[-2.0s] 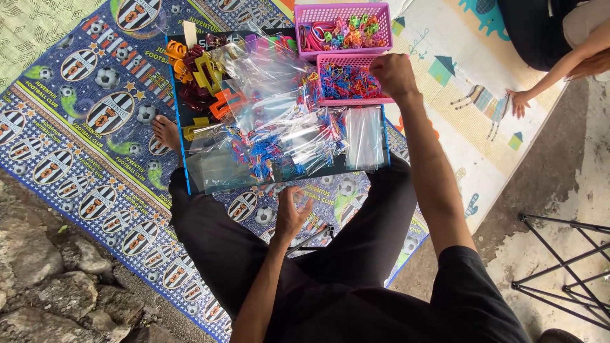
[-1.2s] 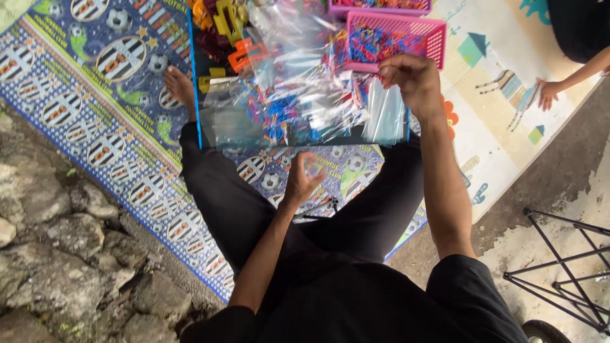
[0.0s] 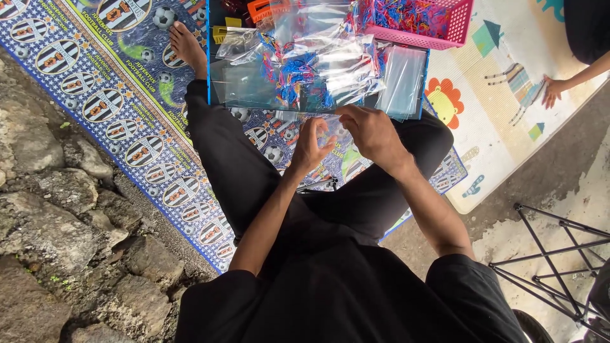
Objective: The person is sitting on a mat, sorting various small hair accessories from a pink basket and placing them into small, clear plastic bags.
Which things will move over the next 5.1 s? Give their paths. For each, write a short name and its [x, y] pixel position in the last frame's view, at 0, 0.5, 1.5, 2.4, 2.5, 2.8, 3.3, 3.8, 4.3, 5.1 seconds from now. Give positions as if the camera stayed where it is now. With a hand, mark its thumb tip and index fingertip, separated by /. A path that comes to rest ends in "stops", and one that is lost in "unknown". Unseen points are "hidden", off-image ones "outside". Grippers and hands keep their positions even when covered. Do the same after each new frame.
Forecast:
small clear plastic bag: [324, 131] [325, 137] [327, 139] [327, 135] [326, 133] [323, 127] [325, 126] [324, 125] [324, 116] [339, 120]
pinch of small colorful hair ties: hidden hidden [414, 12] [420, 18] [418, 27] [356, 96] [329, 120] [329, 120] hidden hidden
right hand: [347, 120]/[336, 115] [440, 29]/[433, 24] [419, 9]/[412, 18] [418, 17]/[416, 18] [417, 23]/[413, 21] [355, 96]/[353, 92] [330, 122]/[331, 121] [334, 120]/[334, 122] [341, 111]/[341, 106] [342, 135]/[343, 129]

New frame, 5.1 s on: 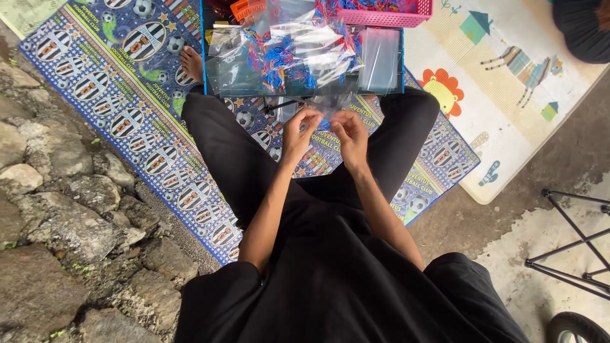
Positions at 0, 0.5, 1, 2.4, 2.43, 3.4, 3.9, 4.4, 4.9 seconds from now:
small clear plastic bag: [329, 107] [331, 116] [331, 115] [322, 109] [322, 109] [322, 108] [323, 108] [304, 109] [236, 41]
left hand: [322, 116]/[323, 116] [325, 128]/[322, 128] [325, 132]/[321, 130] [324, 124]/[318, 121] [323, 123]/[318, 121] [323, 126]/[321, 129] [322, 126]/[322, 127] [306, 117]/[307, 118] [244, 49]/[244, 46]
right hand: [333, 120]/[334, 115] [330, 129]/[329, 134] [323, 135]/[325, 134] [324, 125]/[327, 123] [323, 127]/[326, 123] [329, 124]/[328, 135] [324, 127]/[325, 129] [324, 129]/[327, 128] [340, 129]/[340, 128]

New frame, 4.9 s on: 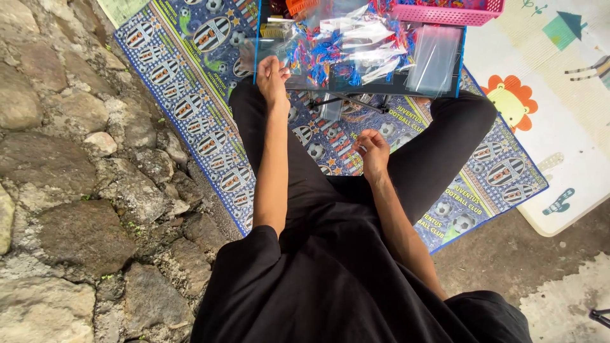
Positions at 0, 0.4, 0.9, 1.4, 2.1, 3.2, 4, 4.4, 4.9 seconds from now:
small clear plastic bag: [435, 59] [435, 59] [435, 59] [435, 59] [430, 57] [356, 127] [350, 122] [350, 121] [354, 133]
left hand: [276, 60]/[275, 58] [291, 61]/[293, 71] [295, 57]/[300, 83] [341, 121]/[336, 139] [339, 124]/[335, 140] [355, 136]/[346, 134] [342, 136]/[337, 136] [343, 138]/[343, 134] [346, 140]/[342, 149]
right hand: [363, 136]/[363, 135] [361, 135]/[360, 134] [358, 133]/[356, 131] [418, 93]/[425, 67] [424, 81]/[423, 76] [348, 143]/[355, 145] [354, 135]/[355, 137] [352, 137]/[351, 135] [361, 137]/[351, 145]

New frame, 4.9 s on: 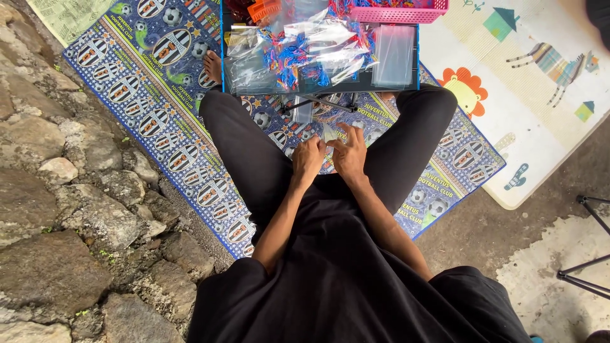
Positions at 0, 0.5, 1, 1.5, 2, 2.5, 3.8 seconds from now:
small clear plastic bag: [330, 133] [326, 133] [328, 136] [330, 136] [329, 134] [331, 134] [327, 121]
left hand: [323, 141]/[320, 150] [331, 148]/[321, 153] [330, 149]/[333, 121] [330, 142]/[333, 123] [332, 141]/[329, 129] [337, 144]/[333, 130] [338, 128]/[326, 111]
right hand: [338, 137]/[328, 146] [332, 144]/[328, 140] [334, 149]/[327, 138] [327, 145]/[327, 144] [327, 144]/[329, 138] [335, 142]/[328, 142] [336, 111]/[337, 105]

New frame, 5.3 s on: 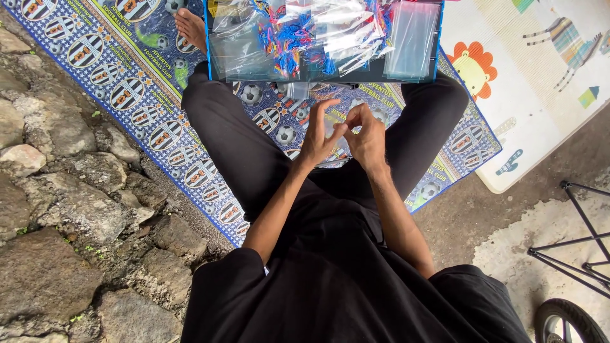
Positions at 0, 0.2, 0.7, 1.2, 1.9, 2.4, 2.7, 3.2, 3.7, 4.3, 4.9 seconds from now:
small clear plastic bag: [335, 121] [337, 116] [331, 111] [335, 117] [342, 132] [338, 131] [333, 132] [325, 127] [321, 117] stops
left hand: [345, 126]/[338, 100] [331, 120]/[325, 108] [327, 123]/[330, 121] [333, 126]/[333, 127] [358, 152]/[347, 116] [339, 139]/[341, 120] [345, 134]/[338, 120] [339, 126]/[330, 114] [332, 122]/[323, 106] stops
right hand: [338, 126]/[348, 120] [341, 123]/[352, 121] [348, 130]/[336, 125] [340, 127]/[339, 129] [342, 140]/[338, 118] [334, 143]/[342, 140] [334, 143]/[333, 140] [371, 101]/[369, 101] outside outside outside

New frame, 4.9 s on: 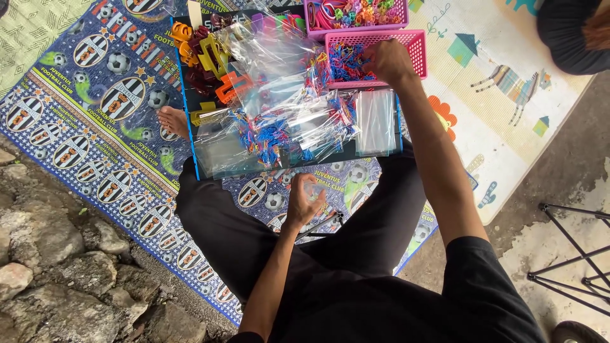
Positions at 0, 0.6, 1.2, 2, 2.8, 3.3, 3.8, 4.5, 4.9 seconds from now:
small clear plastic bag: [313, 191] [315, 188] [313, 191] [315, 189] [313, 179] stops
pinch of small colorful hair ties: [366, 62] [374, 57] [385, 59] [384, 52] [310, 183] stops
left hand: [325, 193]/[315, 179] [327, 194]/[317, 177] [325, 192]/[315, 175] [326, 193]/[316, 176] [326, 184]/[313, 166] stops
right hand: [366, 65]/[366, 56] [377, 52]/[373, 52] [389, 59]/[384, 65] [387, 51]/[384, 50] [314, 180]/[306, 178] [318, 183]/[313, 183] [317, 183]/[313, 181] [322, 183]/[318, 178] [323, 183]/[316, 180]

